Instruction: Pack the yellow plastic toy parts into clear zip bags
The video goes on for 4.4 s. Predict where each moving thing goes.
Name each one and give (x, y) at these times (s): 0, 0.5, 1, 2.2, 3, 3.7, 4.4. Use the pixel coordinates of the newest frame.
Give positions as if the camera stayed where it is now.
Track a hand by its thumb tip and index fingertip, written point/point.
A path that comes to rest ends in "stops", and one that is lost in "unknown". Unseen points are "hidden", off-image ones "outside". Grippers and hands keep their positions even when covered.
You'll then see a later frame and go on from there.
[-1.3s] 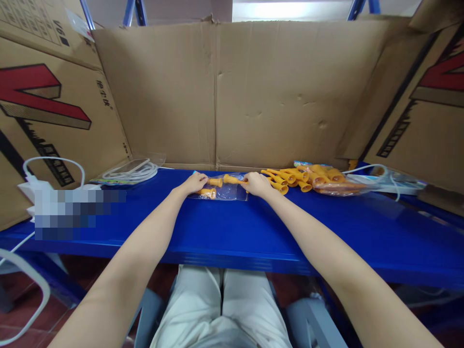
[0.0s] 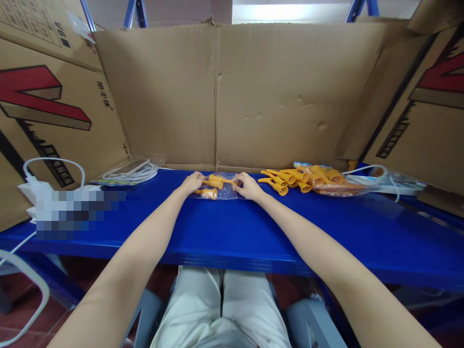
yellow plastic toy horn: (277, 187) (277, 187) (277, 187) (277, 187) (277, 187) (253, 187) (244, 179)
left hand: (202, 176)/(203, 178) (203, 176)/(204, 177) (205, 177)/(207, 172) (216, 185)/(215, 185) (212, 182)/(215, 185) stops
right hand: (234, 186)/(233, 184) (234, 183)/(233, 185) (231, 188)/(227, 184) (223, 189)/(218, 187) (240, 180)/(235, 180) (259, 183)/(248, 180) (254, 178)/(244, 177)

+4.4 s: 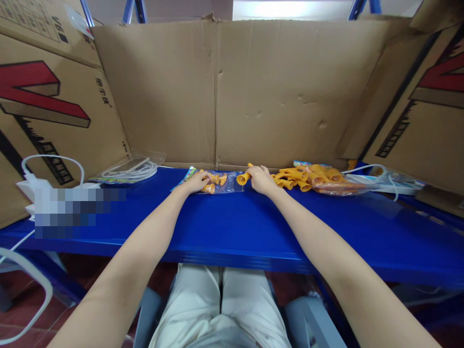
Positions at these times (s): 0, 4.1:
yellow plastic toy horn: (244, 178) (221, 184)
left hand: (209, 179)/(211, 182) (204, 174)/(205, 175)
right hand: (254, 177)/(244, 175) (255, 185)/(249, 186)

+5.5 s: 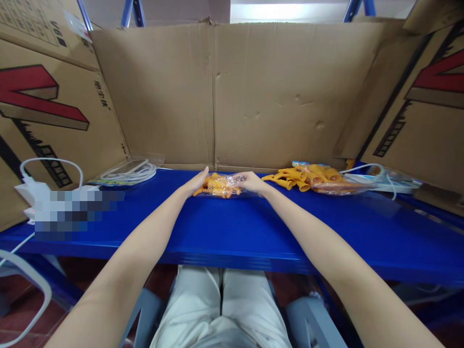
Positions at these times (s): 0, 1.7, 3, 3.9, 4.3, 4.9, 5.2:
clear zip bag with colorful header: (223, 185) (218, 189) (227, 202) (226, 204) (224, 204) (223, 206) (233, 194)
left hand: (212, 166)/(219, 177) (208, 179)/(211, 172) (211, 181)/(207, 178) (202, 185)/(207, 188) (206, 182)/(208, 187) (210, 176)/(214, 181) (202, 165)/(209, 166)
right hand: (233, 186)/(230, 183) (240, 182)/(243, 184) (241, 185)/(242, 183) (247, 186)/(246, 187) (238, 185)/(246, 183) (228, 186)/(225, 188) (239, 178)/(234, 180)

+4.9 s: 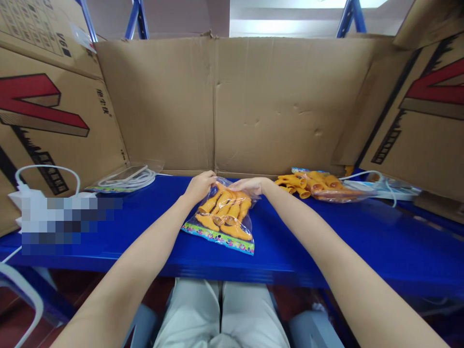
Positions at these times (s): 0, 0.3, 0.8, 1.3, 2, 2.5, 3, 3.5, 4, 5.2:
clear zip bag with colorful header: (223, 215) (233, 202) (326, 158) (329, 177) (332, 180) stops
clear zip bag with colorful header: (127, 177) (127, 177) (127, 177) (127, 177) (127, 177) (127, 177) (125, 182) (138, 181) (182, 183) (212, 189)
yellow plastic toy horn: hidden hidden (271, 185) (271, 185) (271, 185) (271, 185) (271, 185) (271, 185) (272, 185) (261, 189)
left hand: (209, 182)/(213, 188) (202, 171)/(209, 172) (199, 175)/(206, 176) (200, 177)/(208, 177) (203, 181)/(209, 182) (185, 184)/(179, 176) (164, 188)/(148, 183) (172, 190)/(167, 188) (202, 192)/(191, 197) (204, 192)/(203, 189)
right hand: (228, 194)/(225, 195) (239, 185)/(234, 187) (338, 159)/(342, 157) (336, 172)/(348, 162) (315, 163)/(311, 153) (279, 194)/(278, 190) (278, 195)/(277, 188) (278, 195)/(275, 188) (278, 195)/(277, 188) (268, 192)/(262, 188)

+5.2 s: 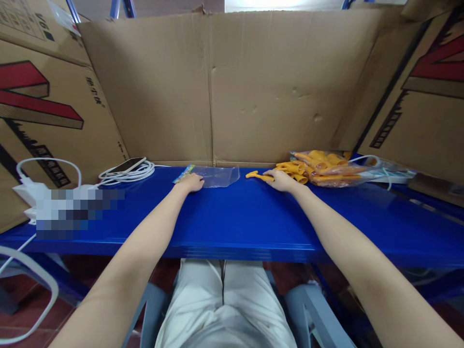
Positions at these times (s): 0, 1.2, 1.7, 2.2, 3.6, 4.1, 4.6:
clear zip bag with colorful header: (210, 177) (208, 178) (202, 177) (200, 177) (224, 177) (227, 179) (228, 180)
yellow plastic toy horn: (259, 176) (244, 181) (244, 182) (243, 181) (217, 178) stops
left hand: (203, 181)/(202, 178) (200, 181)/(204, 176) (232, 184)/(223, 182) (234, 186)/(222, 186) unknown
right hand: (266, 179)/(260, 175) (253, 185)/(251, 180) (252, 187)/(251, 183) (250, 185)/(249, 182) (224, 180)/(223, 178) (225, 184)/(221, 176) (226, 184)/(221, 175)

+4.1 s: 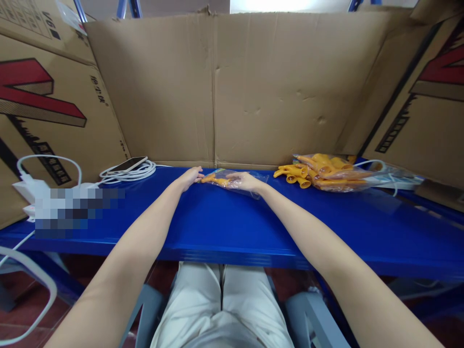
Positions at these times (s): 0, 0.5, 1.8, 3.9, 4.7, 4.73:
yellow plastic toy horn: (216, 181) (219, 181) (204, 184) hidden (213, 186) (213, 186)
yellow plastic toy horn: hidden (283, 172) hidden (226, 179) (221, 176) (221, 176)
left hand: (199, 167)/(204, 170) (207, 170)/(212, 175) (196, 175)/(195, 177) unknown
right hand: (226, 186)/(223, 178) (227, 186)/(222, 177) (275, 165)/(274, 161) (230, 182)/(231, 180) (228, 184)/(226, 183) (228, 185)/(225, 184)

